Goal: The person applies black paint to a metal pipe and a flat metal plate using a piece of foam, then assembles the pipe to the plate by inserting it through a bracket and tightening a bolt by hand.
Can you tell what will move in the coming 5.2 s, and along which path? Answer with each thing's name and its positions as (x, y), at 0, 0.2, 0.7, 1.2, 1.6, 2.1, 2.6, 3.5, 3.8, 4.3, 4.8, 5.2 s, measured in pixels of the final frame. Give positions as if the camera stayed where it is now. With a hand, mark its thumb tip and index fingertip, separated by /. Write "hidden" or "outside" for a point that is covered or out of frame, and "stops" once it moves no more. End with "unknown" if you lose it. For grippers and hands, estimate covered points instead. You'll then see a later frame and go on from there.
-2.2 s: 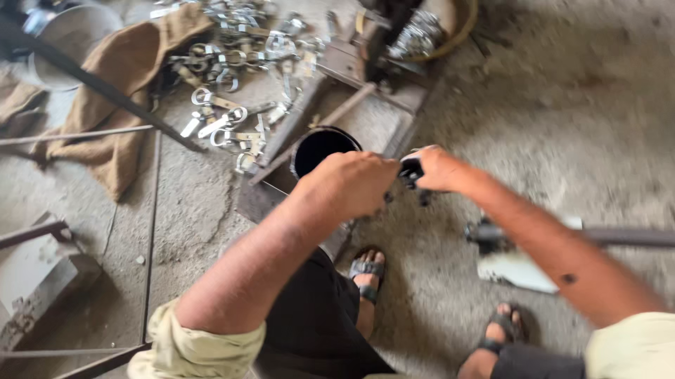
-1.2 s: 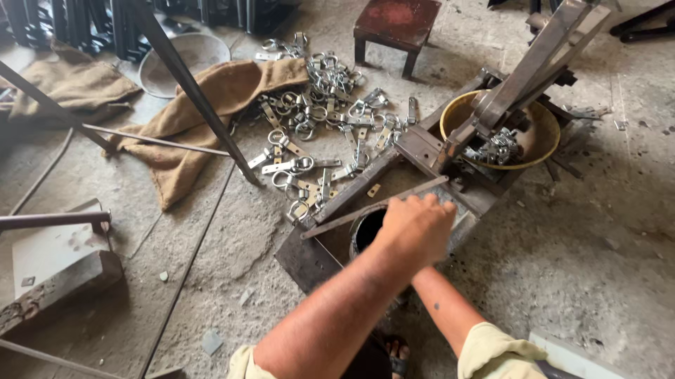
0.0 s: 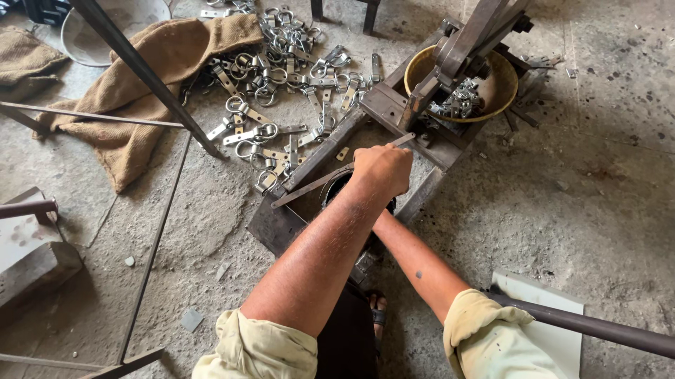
black paint-soaked foam wad: hidden hidden hidden hidden hidden hidden hidden hidden (393, 199) (465, 264) (555, 371) (512, 324)
metal pipe with attached flat plate: (548, 318) (548, 318) (548, 318) (548, 318) (548, 318) (548, 318) (548, 318) (548, 318) (548, 318) (548, 318) (573, 329) (555, 308)
left hand: (392, 171)/(393, 169) (394, 172)/(396, 170) (394, 173)/(395, 170) (394, 174)/(395, 166) (395, 174)/(397, 166) (389, 166)/(387, 160) (399, 171)/(402, 164) (420, 179)/(422, 171) (408, 174)/(409, 167) (457, 201)/(461, 195) (525, 327)/(558, 303) (508, 308)/(528, 290)
right hand: (336, 204)/(340, 177) (337, 202)/(341, 177) (346, 198)/(349, 176) (350, 197)/(352, 177) (352, 195)/(354, 177) (363, 187)/(364, 172) (371, 200)/(372, 189) (382, 197)/(385, 193) (387, 194)/(393, 186) (464, 268)/(466, 255) outside/(549, 361) (511, 326)/(517, 318)

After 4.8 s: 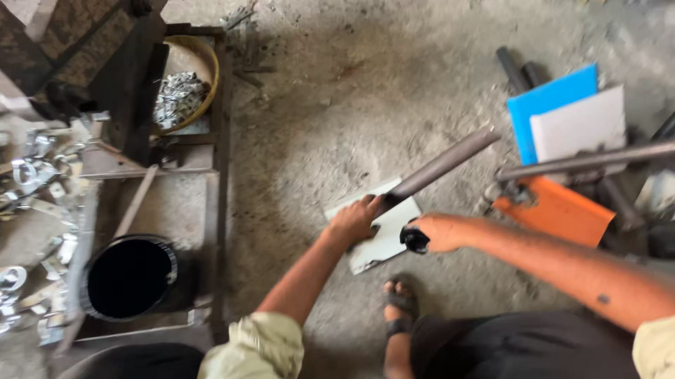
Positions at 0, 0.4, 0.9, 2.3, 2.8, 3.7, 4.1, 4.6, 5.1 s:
black paint-soaked foam wad: (415, 240) (390, 221) (374, 230) (345, 252) (388, 249) (361, 242) (395, 265) (388, 258) (406, 218)
metal pipe with attached flat plate: (390, 208) (386, 200) (377, 203) (378, 208) (375, 211) (376, 206) (377, 211) (377, 214) (372, 209)
left hand: (377, 230)/(380, 194) (372, 219)/(372, 194) (363, 212)/(361, 193) (365, 209)/(362, 191) (364, 207)/(362, 192) (363, 203)/(360, 188) (364, 201)/(362, 187) (363, 204)/(361, 187) (357, 191)/(358, 178)
right hand: (420, 244)/(407, 236) (390, 224)/(390, 213) (383, 231)/(376, 217) (354, 269)/(342, 253) (384, 261)/(380, 247) (373, 256)/(363, 241) (409, 277)/(400, 260) (400, 279)/(388, 264) (414, 228)/(404, 214)

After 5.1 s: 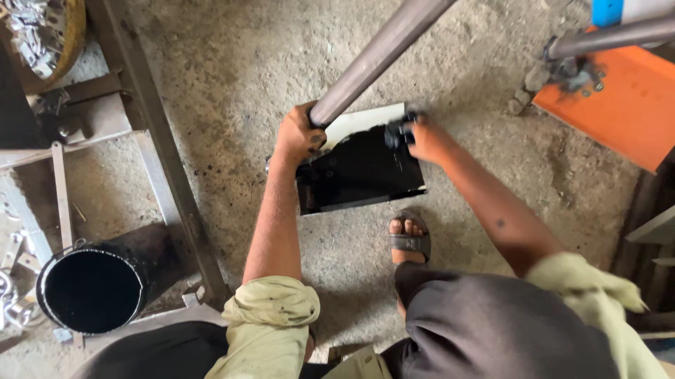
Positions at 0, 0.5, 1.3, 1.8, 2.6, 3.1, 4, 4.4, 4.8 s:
black paint-soaked foam wad: (401, 132) (448, 181) (392, 142) (404, 130) (353, 175) (359, 158) (297, 165) (287, 157) (286, 132)
metal pipe with attached flat plate: (348, 147) (350, 149) (351, 147) (342, 137) (331, 152) (333, 153) (319, 161) (313, 152) (313, 150)
left hand: (321, 134)/(321, 107) (324, 129)/(317, 98) (334, 154)/(324, 124) (325, 166)/(313, 132) (332, 168)/(305, 123) (345, 168)/(322, 146) (369, 198)/(345, 171) (361, 188)/(337, 163) (363, 190)/(337, 159)
right hand: (411, 144)/(397, 126) (455, 195)/(444, 180) (395, 155)/(392, 137) (418, 137)/(408, 119) (353, 184)/(349, 171) (342, 159)/(341, 151) (326, 153)/(323, 146) (303, 142)/(306, 139) (290, 141)/(298, 135)

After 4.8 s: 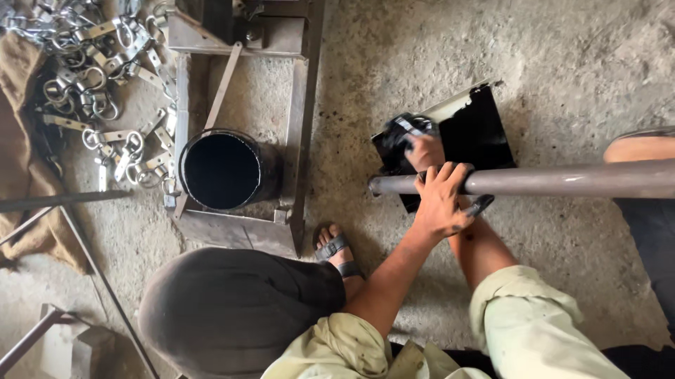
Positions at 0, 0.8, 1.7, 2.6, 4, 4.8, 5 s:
black paint-soaked foam wad: (406, 132) (461, 116) (452, 104) (472, 139) (432, 167) (442, 170) (447, 174)
metal pipe with attached flat plate: (451, 156) (441, 157) (466, 155) (398, 132) (360, 136) (375, 123) (382, 124)
left hand: (484, 209)/(470, 173) (479, 204)/(462, 169) (471, 205)/(456, 162) (380, 111)/(365, 91) (310, 109)/(304, 106) (331, 96)/(329, 86) (347, 93)/(347, 86)
right hand: (407, 141)/(414, 138) (426, 147)/(438, 140) (458, 120)/(456, 103) (467, 147)/(481, 129) (426, 175)/(442, 159) (435, 186)/(443, 167) (447, 179)/(451, 164)

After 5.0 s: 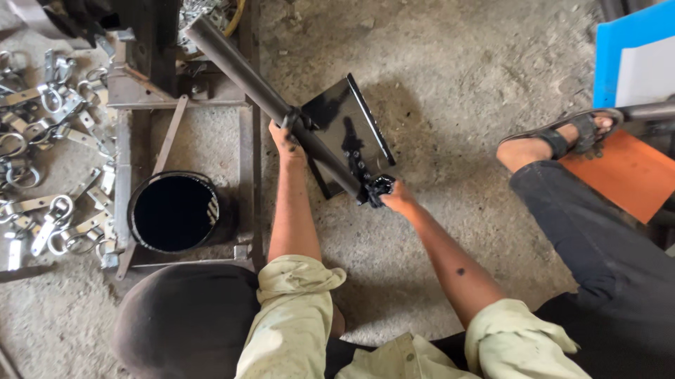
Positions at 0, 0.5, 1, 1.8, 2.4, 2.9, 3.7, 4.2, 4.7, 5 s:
black paint-soaked foam wad: (380, 189) (411, 196) (412, 196) (414, 198) (428, 191) (383, 195) (435, 194) (550, 134) (498, 114) (472, 49)
metal pipe with attached flat plate: (325, 139) (355, 148) (377, 145) (377, 143) (370, 149) (353, 151) (341, 150) (443, 136) (423, 137) (418, 158)
left hand: (293, 114)/(292, 110) (403, 87)/(381, 70) (446, 97)/(423, 73) (442, 91)/(421, 70) (427, 93)/(405, 78) (389, 96)/(366, 87) (368, 174)/(369, 167) (387, 132)/(385, 113) (380, 113)/(378, 113) (380, 117)/(380, 117)
right hand: (380, 193)/(381, 181) (403, 203)/(409, 190) (385, 215)/(386, 209) (398, 216)/(392, 202) (422, 212)/(426, 193) (380, 214)/(370, 203) (447, 175)/(435, 175) (549, 138)/(550, 120) (475, 143)/(488, 105) (464, 86)/(484, 46)

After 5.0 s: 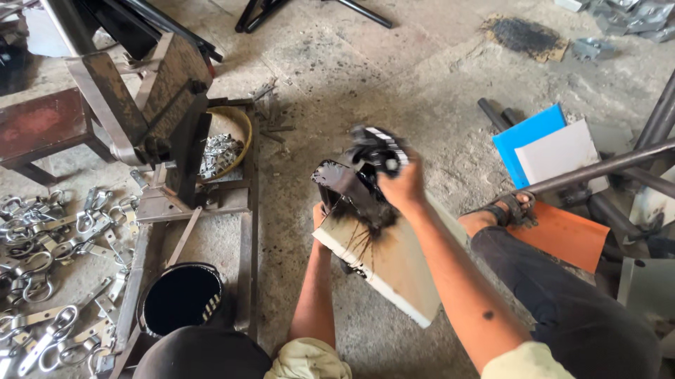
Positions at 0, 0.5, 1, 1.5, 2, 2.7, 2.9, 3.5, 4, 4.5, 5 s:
black paint-soaked foam wad: (379, 152) (400, 183) (398, 191) (386, 193) (395, 195) (353, 160) (347, 148) (364, 140) (386, 147) (363, 137) (415, 171)
metal pipe with attached flat plate: (374, 234) (369, 203) (365, 192) (370, 194) (372, 193) (382, 200) (384, 198) (380, 203) (378, 213) (364, 216) (363, 205)
left hand: (341, 206)/(342, 207) (340, 189)/(337, 187) (333, 207)/(335, 203) (342, 210)/(341, 206) (341, 212)/(340, 208) (349, 210)/(347, 205) (351, 209)/(347, 206) (346, 209)/(346, 203) (338, 198)/(341, 197) (330, 194)/(333, 191) (329, 190)/(331, 180)
right hand: (380, 171)/(385, 149) (401, 211)/(412, 185) (395, 197)/(403, 176) (385, 213)/(390, 190) (397, 207)/(406, 182) (358, 177)/(357, 148) (356, 158)/(357, 133) (367, 163)/(364, 137) (386, 164)/(390, 150) (382, 144)/(381, 133) (424, 181)/(423, 162)

